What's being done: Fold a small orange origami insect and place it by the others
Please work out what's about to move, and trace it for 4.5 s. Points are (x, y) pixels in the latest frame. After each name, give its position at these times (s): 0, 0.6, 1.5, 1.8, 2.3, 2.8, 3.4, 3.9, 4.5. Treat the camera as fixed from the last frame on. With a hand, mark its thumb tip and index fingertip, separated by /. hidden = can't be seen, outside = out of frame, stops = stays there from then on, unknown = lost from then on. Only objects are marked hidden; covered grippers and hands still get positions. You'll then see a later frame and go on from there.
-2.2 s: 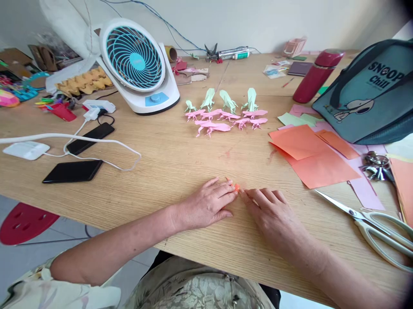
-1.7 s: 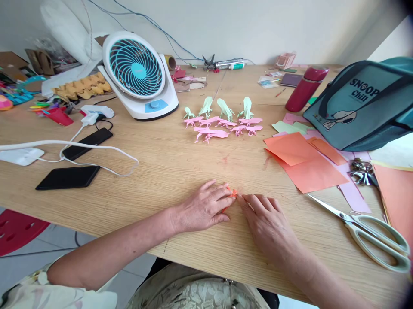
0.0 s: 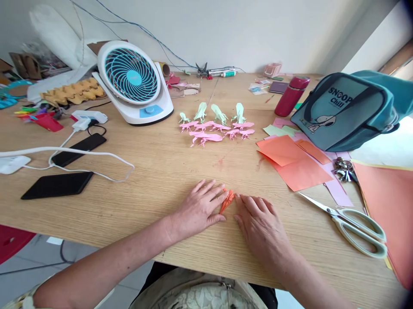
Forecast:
small orange origami insect: (228, 200) (228, 201) (226, 202) (225, 201) (231, 190) (234, 189) (225, 190) stops
left hand: (224, 221)/(229, 197) (224, 219)/(228, 196) (213, 202)/(215, 198) (215, 198)/(214, 201) (224, 190)/(221, 192) (240, 192)/(233, 190) (233, 190)/(225, 191) (235, 195)/(226, 195) (236, 192)/(226, 194)
right hand: (239, 214)/(235, 205) (241, 214)/(239, 199) (238, 202)/(233, 197) (227, 206)/(232, 205) (232, 197)/(233, 192) (233, 196)/(232, 201) (228, 195)/(226, 196) (229, 195)/(230, 198) (229, 193)/(229, 192)

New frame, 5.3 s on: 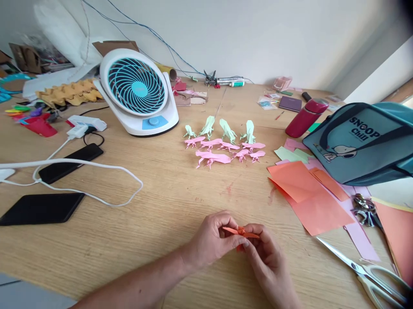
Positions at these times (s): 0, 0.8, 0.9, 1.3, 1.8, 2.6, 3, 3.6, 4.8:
small orange origami insect: (241, 233) (230, 223) (232, 224) (243, 240) (245, 239) (243, 247) (243, 251) (243, 244) (240, 248)
left hand: (252, 242)/(238, 242) (237, 222)/(229, 229) (239, 225)/(230, 232) (254, 248)/(241, 244) (253, 247)/(242, 241) (252, 249)/(246, 251) (253, 253)/(247, 250) (254, 247)/(245, 247) (252, 245)/(246, 249)
right hand: (245, 241)/(241, 236) (251, 241)/(247, 235) (251, 242)/(247, 236) (252, 245)/(248, 242) (252, 241)/(253, 242) (253, 246)/(252, 244) (251, 250)/(249, 244) (252, 245)/(251, 241) (252, 243)/(247, 240)

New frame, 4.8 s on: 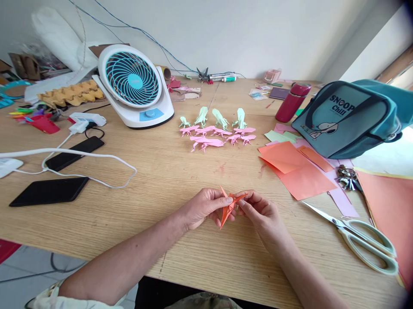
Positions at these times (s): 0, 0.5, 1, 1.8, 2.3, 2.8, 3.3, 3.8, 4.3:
small orange origami insect: (229, 206) (231, 203) (230, 205) (233, 205) (229, 206) (230, 207) (225, 195) stops
left hand: (238, 200)/(235, 209) (236, 205)/(236, 212) (240, 210)/(236, 214) (235, 201)/(233, 203) (234, 206)/(229, 205) (237, 209)/(226, 206) (231, 197)/(222, 198) (232, 199)/(224, 201) (230, 198)/(221, 199)
right hand: (239, 199)/(235, 200) (235, 202)/(238, 203) (236, 203)/(236, 205) (240, 200)/(241, 200) (228, 205)/(232, 212) (229, 207)/(232, 214) (228, 208)/(229, 213) (225, 209)/(230, 215) (227, 211)/(230, 218)

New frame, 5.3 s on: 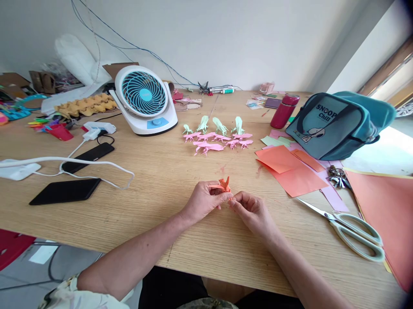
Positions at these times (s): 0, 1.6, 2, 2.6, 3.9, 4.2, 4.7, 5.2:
small orange origami insect: (225, 186) (222, 178) (220, 175) (205, 167) stops
white-handled scissors: (339, 222) (338, 223) (301, 217) (232, 206) (231, 209) stops
left hand: (236, 196)/(230, 199) (229, 185)/(220, 189) (227, 183)/(220, 185) (212, 168)/(215, 179) (213, 172)/(209, 190) stops
right hand: (229, 200)/(232, 208) (342, 233)/(336, 224) unknown

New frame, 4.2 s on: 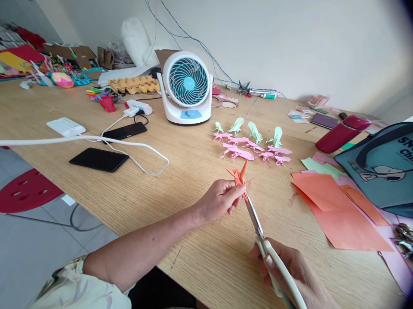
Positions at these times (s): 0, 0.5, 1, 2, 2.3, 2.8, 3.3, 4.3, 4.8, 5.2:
small orange origami insect: (240, 179) (240, 179) (240, 178) (241, 178) (243, 178) (246, 181) (247, 182) (246, 182) (249, 191) (262, 218)
white-handled scissors: (264, 245) (263, 243) (263, 244) (264, 242) (263, 242) (263, 241) (263, 241) (263, 240) (295, 258) (330, 279)
left hand: (247, 187)/(236, 205) (246, 187)/(236, 206) (247, 187)/(236, 205) (249, 186)/(239, 204) (244, 181)/(241, 197) (247, 185)/(243, 203) (248, 187)/(244, 205) (248, 186)/(245, 202) (251, 191)/(245, 208) (262, 219)/(254, 233)

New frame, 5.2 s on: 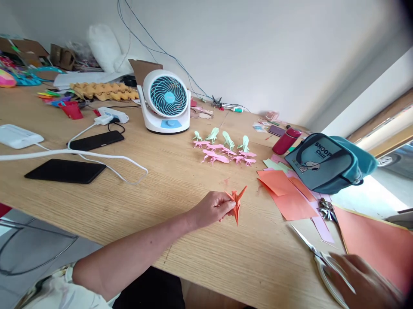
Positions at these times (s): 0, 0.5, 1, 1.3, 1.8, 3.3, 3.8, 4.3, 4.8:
small orange origami insect: (236, 203) (239, 212) (232, 207) (234, 207) (232, 206) (233, 210) (233, 214) (233, 211) (233, 215)
white-handled scissors: (285, 243) (320, 255) stops
left hand: (236, 204)/(231, 217) (240, 215)/(236, 222) (242, 206)/(232, 209) (243, 206)/(232, 211) (241, 202)/(233, 209) (239, 209)/(236, 211) (241, 208)/(235, 213) (241, 211)/(235, 213) (243, 214)/(237, 214)

